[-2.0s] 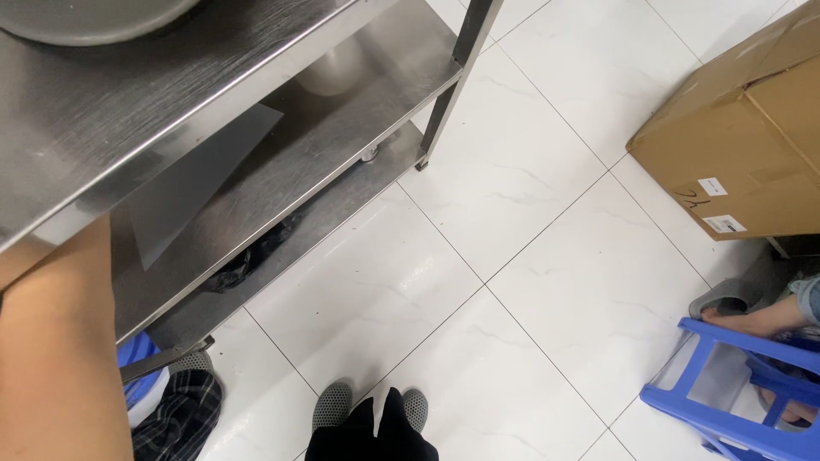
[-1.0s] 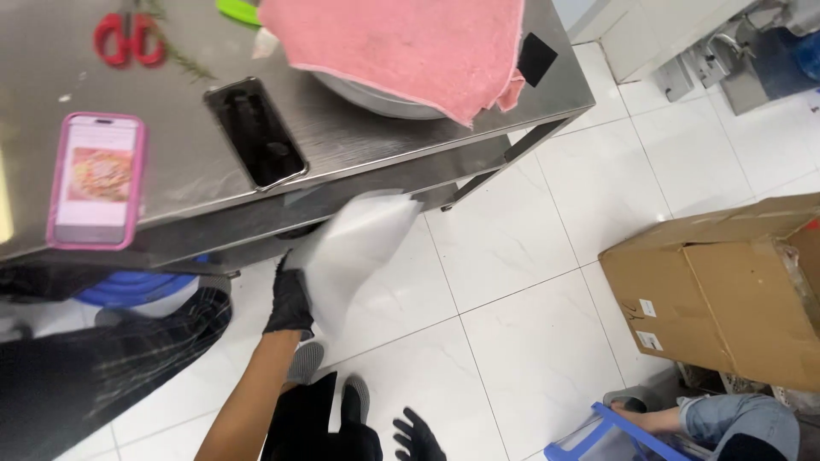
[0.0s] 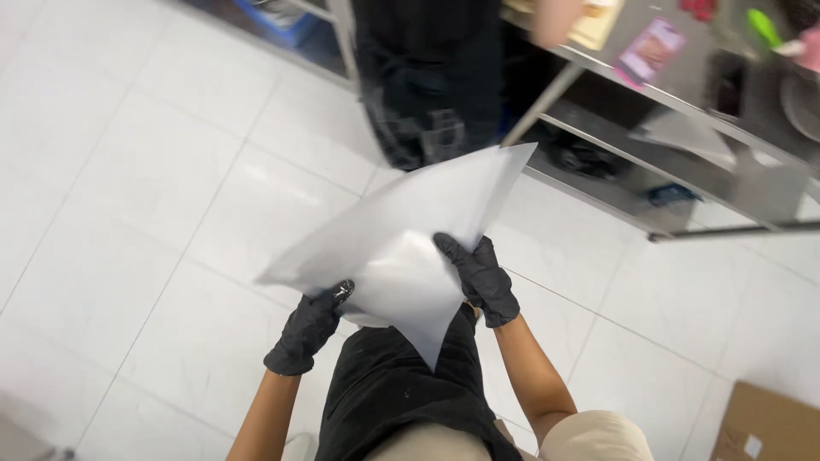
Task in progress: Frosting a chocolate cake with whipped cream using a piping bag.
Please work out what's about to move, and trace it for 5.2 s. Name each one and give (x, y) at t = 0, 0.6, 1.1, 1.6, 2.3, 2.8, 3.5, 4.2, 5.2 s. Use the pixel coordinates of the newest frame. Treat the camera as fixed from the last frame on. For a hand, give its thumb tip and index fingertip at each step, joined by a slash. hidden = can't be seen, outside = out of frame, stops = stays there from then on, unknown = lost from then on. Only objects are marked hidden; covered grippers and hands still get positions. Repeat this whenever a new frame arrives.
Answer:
stack of clear piping bags: (397, 243) (122, 211) outside outside hidden hidden hidden hidden hidden
left hand: (340, 307)/(352, 290) (76, 273)/(95, 271) outside outside outside outside outside outside outside
right hand: (442, 243)/(441, 235) (126, 169)/(143, 148) outside outside outside outside outside outside outside

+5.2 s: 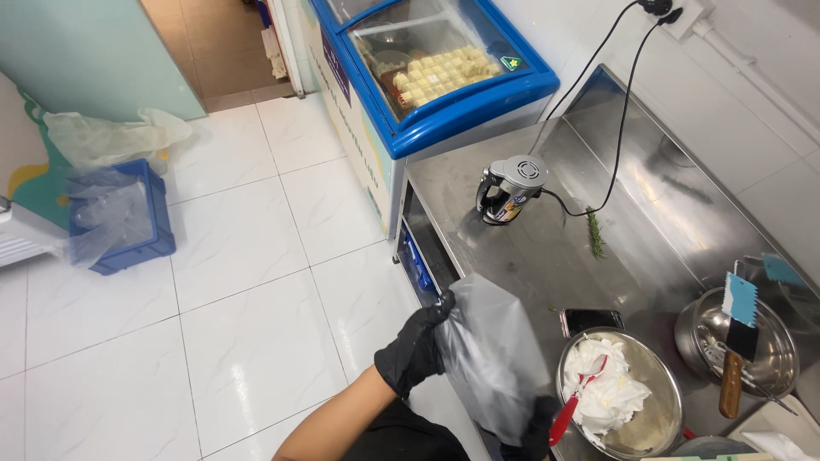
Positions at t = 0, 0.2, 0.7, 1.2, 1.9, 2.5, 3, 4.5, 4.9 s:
clear piping bag: (493, 356) (518, 397) (452, 382) (424, 371) (387, 357) (415, 381) (457, 335) (500, 303) (491, 287)
red spatula: (574, 401) (574, 401) (574, 401) (574, 401) (574, 401) (574, 401) (560, 379) (574, 345) (530, 355)
left hand: (447, 301)/(474, 310) (434, 420)/(463, 400) (449, 459)/(471, 392) (382, 273)/(387, 239) (440, 380)/(447, 343) (452, 401)/(465, 361) (509, 361)/(513, 326) (544, 341)/(554, 290) (522, 351)/(551, 291)
right hand: (544, 391)/(550, 371) (556, 422)/(559, 405) (519, 369)/(524, 334) (457, 374)/(460, 337) (480, 374)/(477, 360) (510, 413)/(541, 380) (550, 425)/(568, 411) (532, 423)/(570, 395) (512, 456)/(532, 407)

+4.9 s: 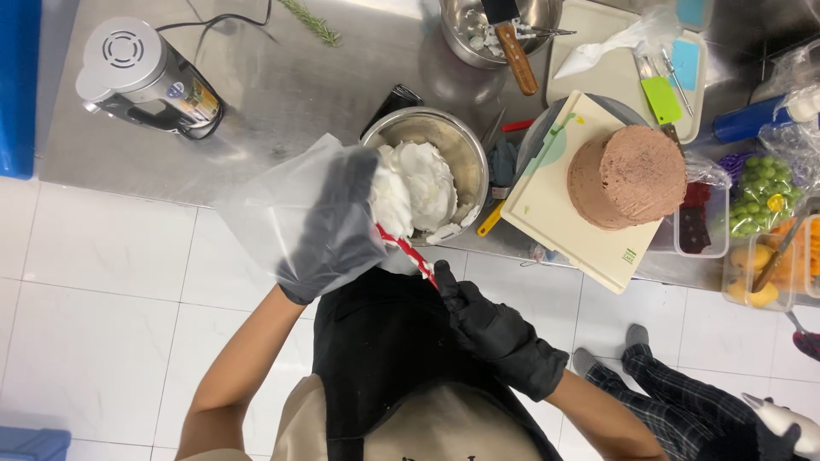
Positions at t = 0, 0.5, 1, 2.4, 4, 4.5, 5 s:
clear piping bag: (311, 218) (327, 253) (342, 248) (342, 247) (267, 221) (277, 213) (205, 251)
red spatula: (404, 246) (434, 220) (422, 230) (433, 227) (311, 172) stops
steel bowl of whipped cream: (425, 175) (425, 175) (425, 175) (425, 175) (425, 175) (425, 175) (378, 201)
round grey cake turntable: (546, 131) (546, 131) (546, 131) (546, 131) (546, 131) (546, 131) (588, 166)
left hand: (396, 233)/(364, 161) (339, 228)/(339, 199) (348, 222)/(351, 202) (353, 238)/(350, 199) (270, 212)/(242, 173) (272, 198)/(243, 168) (167, 251)/(150, 214)
right hand: (460, 315)/(443, 269) (494, 261)/(479, 228) (442, 234)/(437, 240) (454, 258)/(450, 239) unknown

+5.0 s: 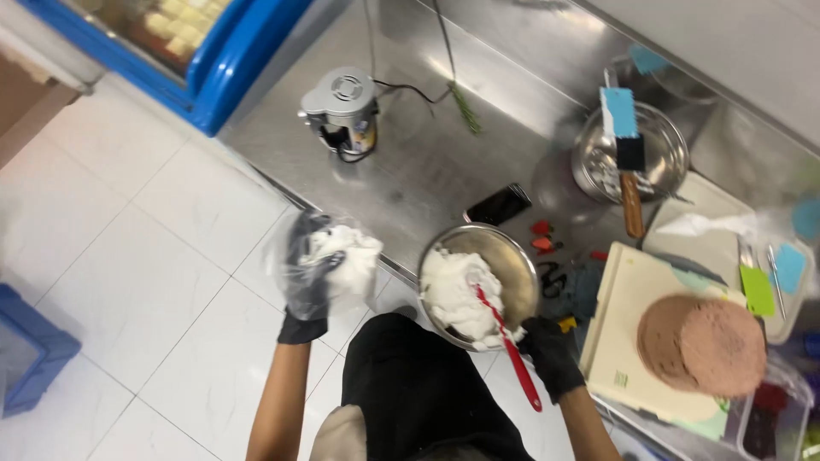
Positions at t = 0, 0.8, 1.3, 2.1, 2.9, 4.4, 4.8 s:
clear piping bag: (333, 262) (292, 257) (486, 323) (540, 401) (542, 376) (502, 354) (477, 292)
steel bowl of whipped cream: (478, 286) (438, 195) stops
chocolate cake on square board: (692, 344) (727, 346) (738, 353) stops
round grey cake turntable: (673, 348) (730, 426) (744, 290) stops
left hand: (311, 251)/(312, 218) (294, 278)/(296, 229) (499, 335)/(496, 266) (485, 371)/(501, 362) (464, 339)/(495, 306) (444, 329)/(451, 333) (432, 293)/(438, 300)
right hand: (527, 330)/(524, 322) (578, 301)/(588, 295) (525, 322)/(523, 301) (605, 436)/(603, 418) (580, 451)/(605, 445) (601, 400)/(625, 345) (577, 440)/(608, 396)

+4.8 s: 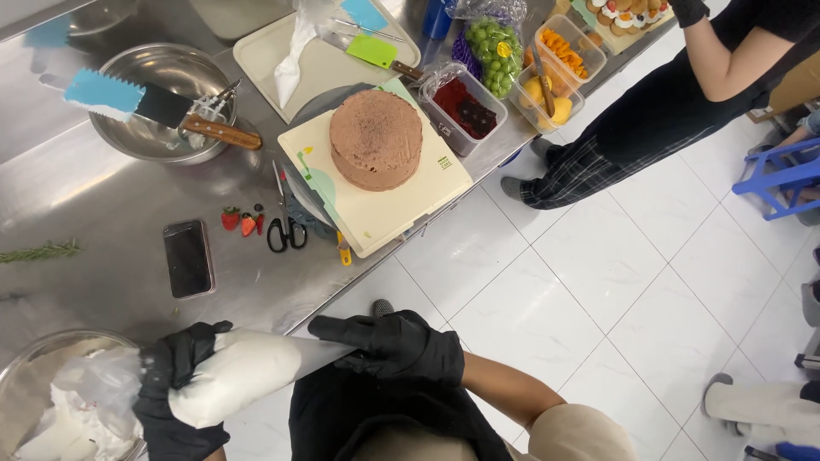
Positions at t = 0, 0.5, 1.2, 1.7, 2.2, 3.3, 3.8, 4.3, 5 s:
clear piping bag: (224, 375) (306, 374) (321, 382) (183, 415) (196, 415) (173, 362) (177, 390) stops
black-handled scissors: (284, 222) (284, 222) (284, 222) (284, 222) (281, 250) (294, 331) (257, 351) (254, 355) (247, 353)
left hand: (252, 383)/(264, 376) (213, 373)/(230, 367) (302, 398)/(349, 385) (58, 448)/outside (76, 444)/(124, 426) (20, 409)/(105, 413) (31, 442)/(107, 441) (44, 438)/(108, 435) (50, 433)/(109, 435)
right hand: (348, 372)/(316, 329) (346, 355)/(331, 346) (343, 315)/(329, 307) (325, 335)/(308, 331) (282, 250)/(295, 225) (335, 361)/(320, 323) (310, 359)/(281, 323) (311, 357)/(283, 322) (315, 347)/(291, 327)

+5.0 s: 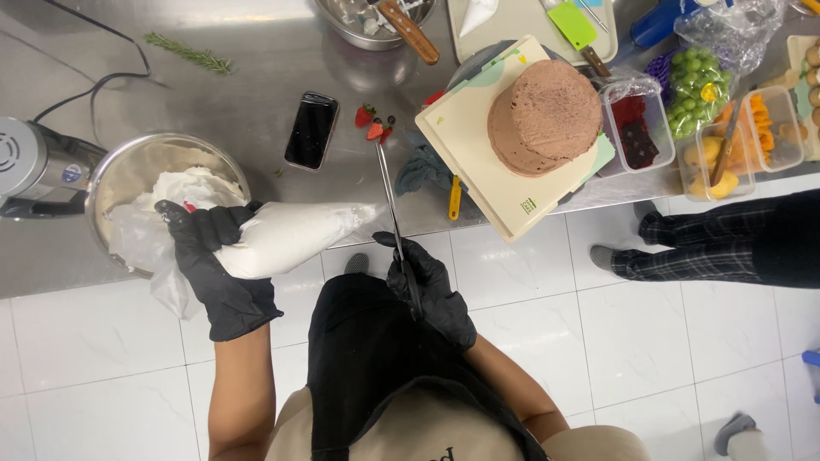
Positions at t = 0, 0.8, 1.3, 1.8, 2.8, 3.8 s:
clear piping bag: (272, 237) (278, 265) (414, 220) (565, 300) (659, 292) (618, 261)
black-handled scissors: (398, 239) (375, 200) (360, 195) stops
chocolate cake on square board: (538, 120) (538, 120) (538, 120) (538, 120) (521, 147) (498, 137)
round grey cake turntable: (477, 65) (477, 65) (477, 65) (477, 65) (562, 69) (521, 222)
left hand: (162, 211)/(200, 241) (285, 244)/(259, 215) (485, 226)/(467, 186) (493, 312)/(476, 257) (392, 168)/(416, 174) (398, 196)/(415, 193)
right hand: (394, 266)/(379, 237) (396, 201)/(398, 191) unknown

